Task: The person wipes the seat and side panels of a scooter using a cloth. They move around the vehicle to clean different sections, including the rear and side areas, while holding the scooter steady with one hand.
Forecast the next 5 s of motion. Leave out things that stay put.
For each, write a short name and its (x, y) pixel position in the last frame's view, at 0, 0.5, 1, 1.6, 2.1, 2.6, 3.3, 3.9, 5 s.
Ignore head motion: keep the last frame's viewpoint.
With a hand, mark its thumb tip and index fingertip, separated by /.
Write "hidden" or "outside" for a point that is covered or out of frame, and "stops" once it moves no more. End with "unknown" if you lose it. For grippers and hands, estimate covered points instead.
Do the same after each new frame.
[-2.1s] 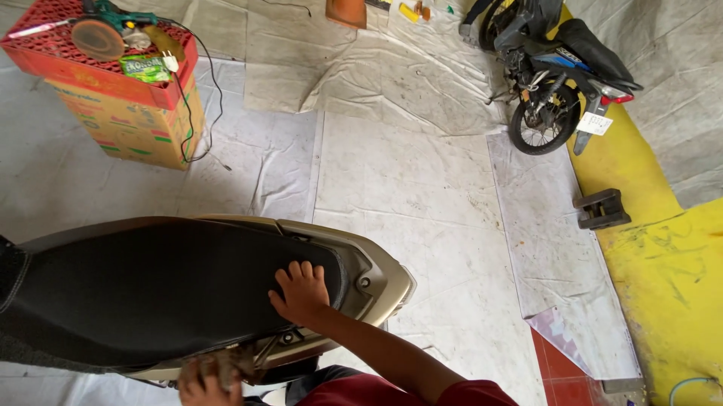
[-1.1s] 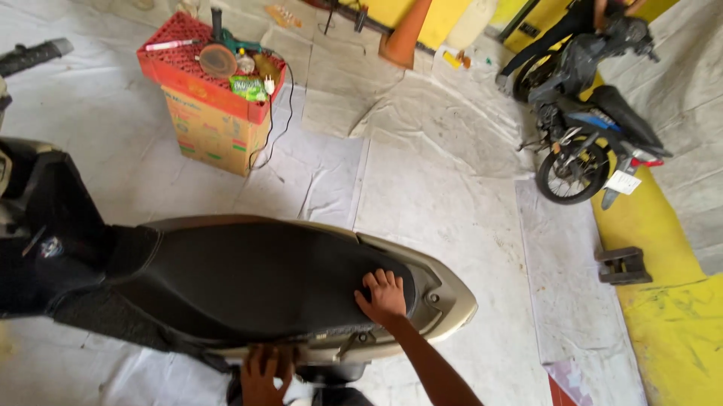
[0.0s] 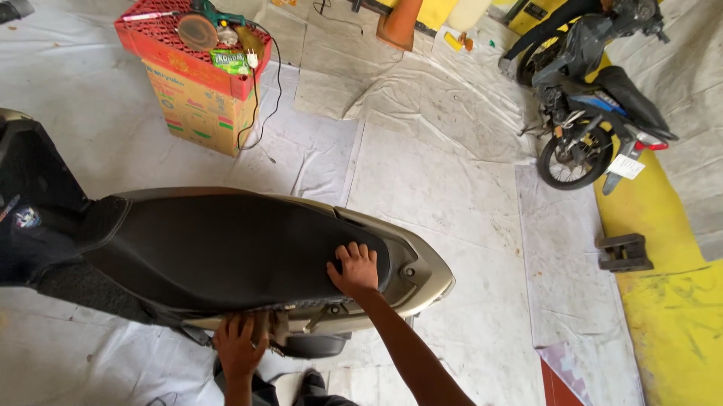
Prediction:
brown wiping cloth: (262, 325) (306, 308) (287, 322) (254, 324) (241, 320) (287, 318) (256, 311) (245, 321) (182, 316)
left hand: (266, 327)/(252, 309) (318, 315)/(304, 300) (311, 326)/(292, 312) (277, 320)/(258, 316) (252, 312)/(236, 307) (319, 316)/(302, 303) (278, 311)/(260, 298) (262, 313)/(244, 307) (171, 305)/(163, 303)
right hand: (329, 263)/(339, 256) (329, 254)/(339, 243) (328, 264)/(341, 254) (334, 257)/(346, 251) (336, 252)/(349, 247) (344, 253)/(356, 247) (357, 251)/(371, 239) (367, 253)/(378, 248) (325, 273)/(350, 243)

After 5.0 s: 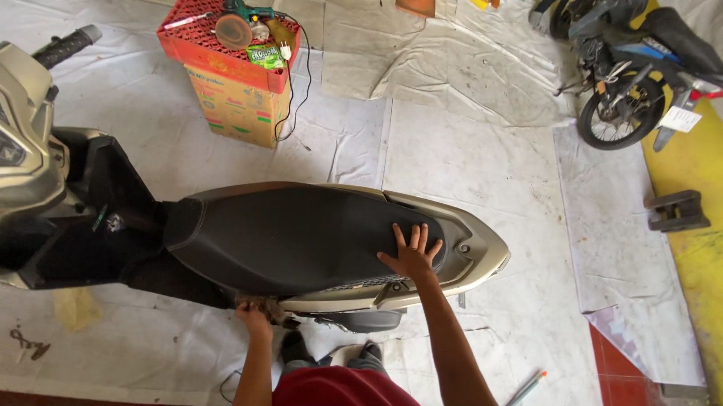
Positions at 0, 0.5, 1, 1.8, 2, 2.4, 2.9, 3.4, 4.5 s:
brown wiping cloth: (262, 306) (279, 309) (294, 306) (268, 307) (264, 306) (273, 311) (342, 326) (343, 304) (317, 298)
left hand: (252, 297)/(245, 296) (270, 302)/(265, 306) (292, 296)/(278, 302) (268, 298)/(258, 301) (251, 293)/(248, 294) (284, 299)/(254, 301) (336, 329)/(340, 297) (335, 311)/(327, 296) (332, 292)/(308, 290)
right hand: (378, 256)/(396, 227) (378, 260)/(396, 224) (377, 256)/(396, 221) (377, 255)/(396, 219) (377, 253)/(396, 218) (374, 247)/(391, 211) (374, 245)/(389, 210) (376, 250)/(387, 217) (391, 245)/(400, 214)

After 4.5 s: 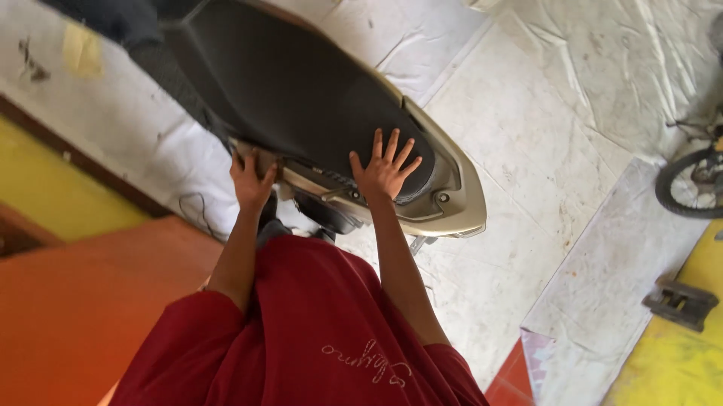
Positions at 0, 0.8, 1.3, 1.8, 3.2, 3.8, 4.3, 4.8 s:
brown wiping cloth: (258, 160) (235, 159) (251, 158) (280, 174) (334, 200) (330, 202) (305, 196) (289, 186)
left hand: (276, 164)/(254, 147) (246, 151)/(228, 137) (274, 173)/(257, 150) (305, 186)/(276, 154) (352, 213)/(346, 196) (356, 211)/(332, 191) (332, 206)/(313, 191) (314, 196)/(309, 184)
right hand: (354, 153)/(385, 128) (342, 153)/(375, 130) (347, 151)/(378, 129) (352, 156)/(382, 132) (386, 191)/(398, 164) (386, 195)/(398, 170) stops

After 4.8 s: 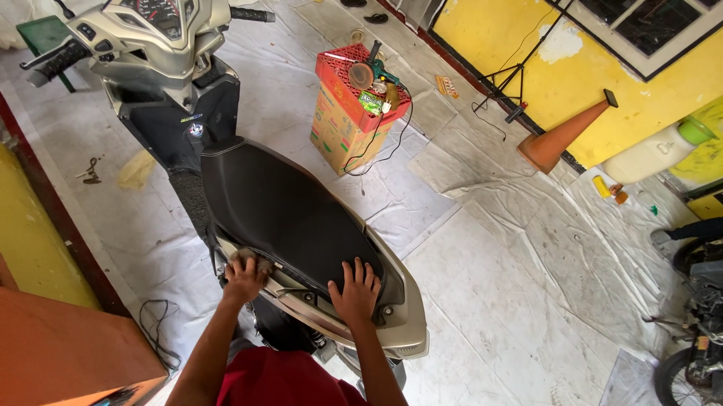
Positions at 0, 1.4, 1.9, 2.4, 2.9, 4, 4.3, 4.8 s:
brown wiping cloth: (251, 263) (265, 267) (271, 271) (269, 259) (240, 229) (268, 240) (259, 230) (245, 226)
left hand: (270, 278)/(270, 268) (282, 273)/(275, 262) (283, 293)/(290, 276) (285, 278)/(286, 268) (256, 234)/(254, 227) (276, 256)/(276, 246) (262, 245)/(267, 233) (265, 231)/(251, 213)
right hand: (330, 282)/(345, 262) (333, 278)/(347, 258) (333, 276)/(348, 256) (333, 269)/(347, 251) (332, 258)/(347, 239) (332, 248)/(347, 231) stops

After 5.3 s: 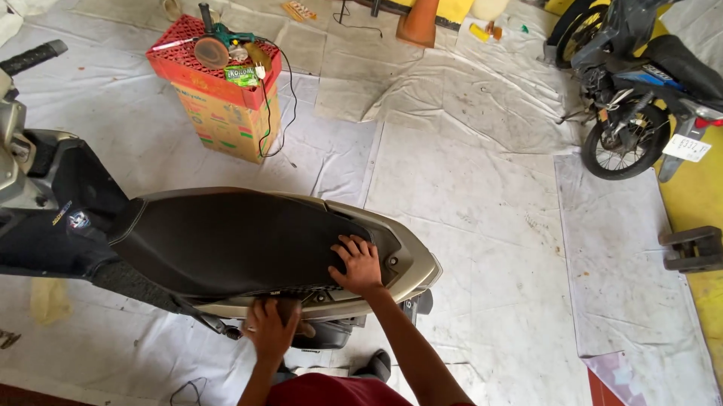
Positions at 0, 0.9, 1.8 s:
brown wiping cloth: (279, 310) (242, 316) (226, 321)
left hand: (300, 313)/(273, 301) (261, 319)/(237, 306) (241, 306)/(214, 297)

